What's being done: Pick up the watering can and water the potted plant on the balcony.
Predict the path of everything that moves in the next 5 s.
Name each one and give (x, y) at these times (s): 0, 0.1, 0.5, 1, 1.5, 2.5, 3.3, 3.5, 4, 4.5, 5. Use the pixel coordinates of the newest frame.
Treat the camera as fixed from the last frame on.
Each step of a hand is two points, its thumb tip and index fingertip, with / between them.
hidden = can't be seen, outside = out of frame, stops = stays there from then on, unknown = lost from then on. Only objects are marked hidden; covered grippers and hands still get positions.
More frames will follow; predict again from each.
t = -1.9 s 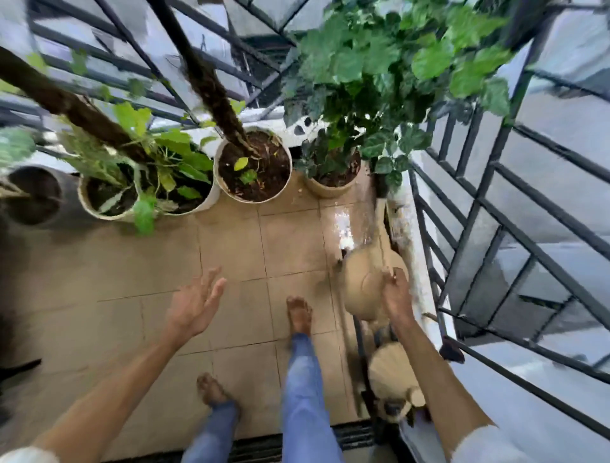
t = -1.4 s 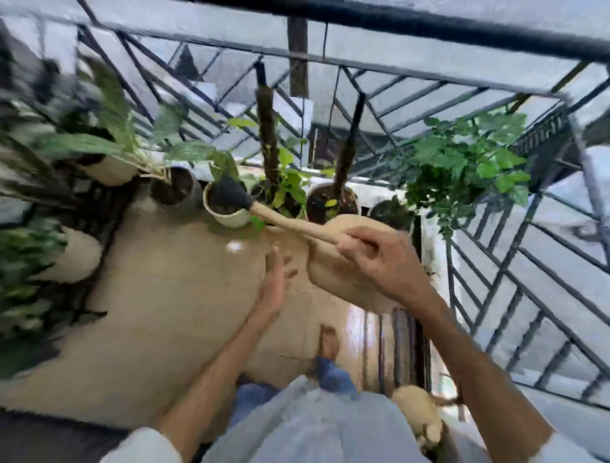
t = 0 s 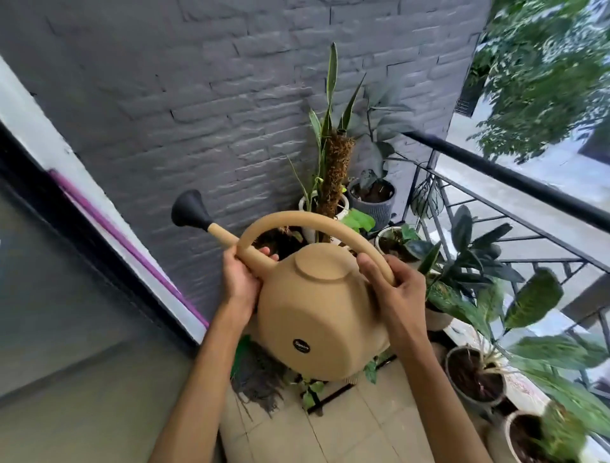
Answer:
tan watering can with black nozzle: (321, 307) (310, 276) (302, 217) (281, 199) (266, 194) (268, 193) (280, 192) (280, 192) (284, 186) (291, 172) (294, 160)
left hand: (238, 241)/(260, 243) (249, 229)/(262, 225) (274, 199)/(276, 199) (268, 191)/(273, 194) (256, 189)/(264, 194) (260, 190)/(267, 194) (281, 183)/(285, 185) (279, 183)/(285, 187) (293, 172)/(294, 175) (297, 155)/(301, 165) (302, 142)/(309, 150)
right hand: (359, 251)/(359, 270) (342, 223)/(344, 243) (303, 165)/(313, 158) (274, 148)/(287, 145) (256, 143)/(268, 141) (259, 142)/(269, 140) (276, 140)/(288, 140) (275, 139)/(287, 138) (286, 136)/(298, 131) (288, 114)/(300, 109) (292, 98)/(304, 91)

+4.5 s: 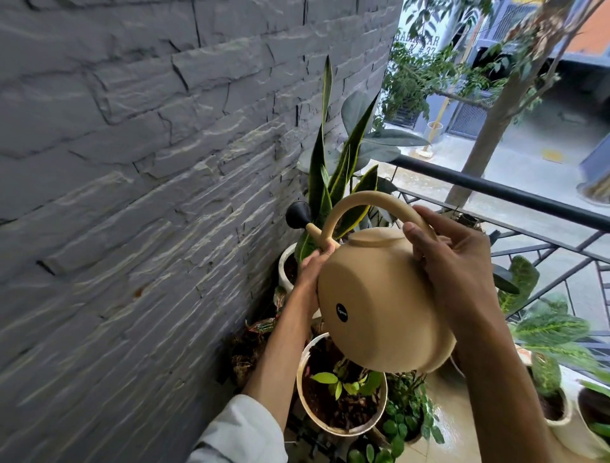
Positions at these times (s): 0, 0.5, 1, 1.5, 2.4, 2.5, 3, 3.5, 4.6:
tan watering can with black nozzle: (381, 298) (389, 278) (384, 276) (389, 288) outside outside outside outside (501, 186)
left hand: (332, 245)/(326, 251) (339, 225)/(339, 230) (338, 227)/(339, 236) (341, 232)/(342, 236) (499, 302)/(473, 283) (530, 309)/(505, 288) outside/(570, 271) (556, 213)/(525, 200) (442, 188)/(434, 193)
right hand: (409, 222)/(413, 204) (420, 194)/(425, 174) (411, 190)/(415, 169) (432, 211)/(432, 190) outside outside outside outside (523, 129)/(513, 132)

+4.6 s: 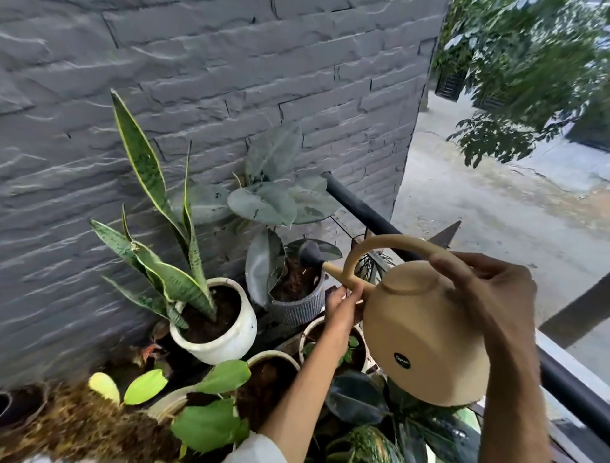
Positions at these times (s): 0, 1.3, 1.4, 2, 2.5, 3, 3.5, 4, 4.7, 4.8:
tan watering can with black nozzle: (424, 330) (373, 301) (372, 302) (374, 307) (372, 307) (381, 309) (422, 332) (458, 369) (419, 378) (410, 376)
left hand: (364, 286)/(363, 287) (327, 269)/(328, 270) (328, 270)/(329, 271) (330, 277)/(333, 279) (328, 278)/(331, 279) (332, 279)/(333, 280) (356, 302)/(357, 302) (378, 323)/(377, 320) (333, 360)/(328, 354) (324, 360)/(320, 355)
right hand: (441, 250)/(445, 247) (372, 217)/(377, 214) (369, 216)/(375, 213) (368, 219)/(374, 216) (365, 221)/(370, 218) (382, 223)/(385, 224) (429, 245)/(431, 242) (476, 280)/(477, 274) (416, 304)/(413, 291) (403, 301)/(400, 289)

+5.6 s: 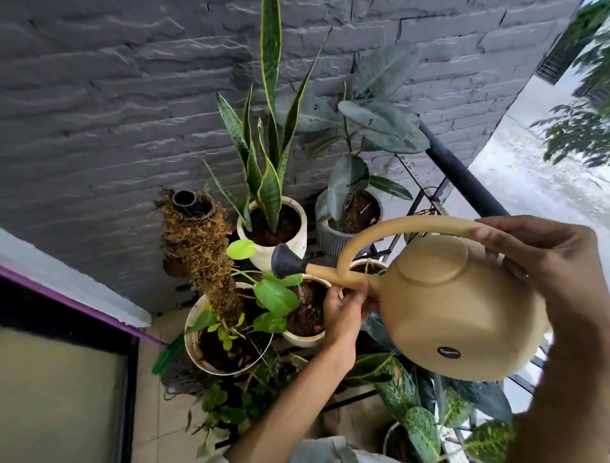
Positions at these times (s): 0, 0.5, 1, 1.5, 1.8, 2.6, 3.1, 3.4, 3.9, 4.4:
tan watering can with black nozzle: (457, 305) (367, 394) (319, 433) outside outside outside outside outside outside outside
left hand: (367, 286)/(358, 284) (288, 343)/(281, 333) (260, 352)/(256, 336) (270, 392)/(260, 374) (252, 440)/(242, 419) (227, 443)/(220, 425) (229, 442)/(221, 426) (219, 444)/(215, 430) (207, 444)/(202, 432) (253, 429)/(237, 409)
right hand: (485, 231)/(483, 219) (394, 322)/(399, 301) (335, 376)/(346, 356) (331, 446)/(336, 421) outside/(323, 457) outside/(266, 452) (254, 452)/(260, 423) (224, 462)/(230, 433) (211, 462)/(223, 432) outside/(289, 460)

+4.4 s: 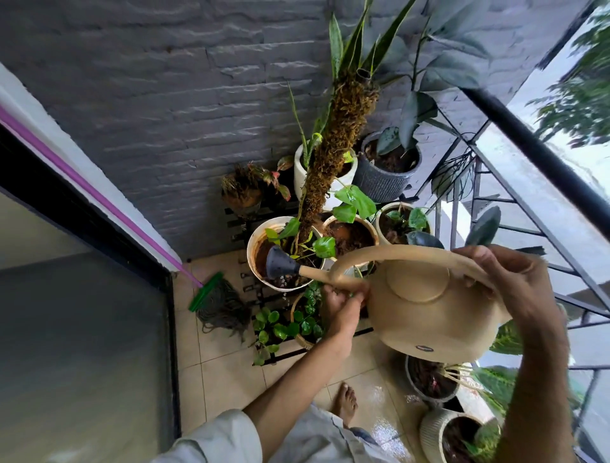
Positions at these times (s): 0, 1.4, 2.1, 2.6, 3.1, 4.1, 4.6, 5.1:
tan watering can with black nozzle: (434, 305) (493, 286) (510, 294) (497, 296) (531, 304) (602, 308) (594, 296) (592, 290)
left hand: (366, 290)/(345, 282) (403, 275)/(393, 273) (420, 284)/(409, 282) (408, 284)/(399, 283) (435, 287)/(419, 283) (501, 271)/(481, 268) (495, 265)/(477, 262) (495, 263)/(470, 260)
right hand: (486, 247)/(462, 251) (521, 239)/(513, 239) (537, 242)/(530, 246) (522, 246)/(517, 250) (570, 253)/(563, 259) outside outside outside

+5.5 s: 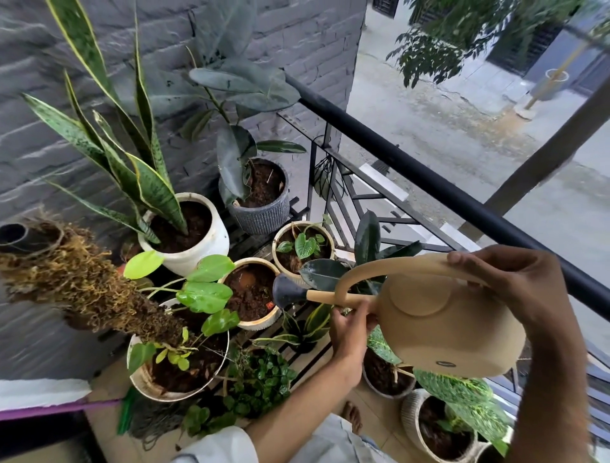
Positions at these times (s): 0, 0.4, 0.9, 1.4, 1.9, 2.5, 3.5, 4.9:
tan watering can with black nozzle: (446, 320) (452, 314) (484, 317) (535, 303) (595, 305) (578, 264) (605, 306) outside
left hand: (365, 299)/(350, 297) (370, 298)/(359, 297) (390, 302)/(378, 299) (428, 270)/(402, 266) (473, 264)/(448, 253) (473, 221)/(453, 211) (477, 285)/(461, 275) (499, 276)/(477, 265)
right hand: (455, 255)/(459, 269) (461, 254)/(466, 269) (508, 243)/(502, 256) outside/(591, 240) outside outside outside outside

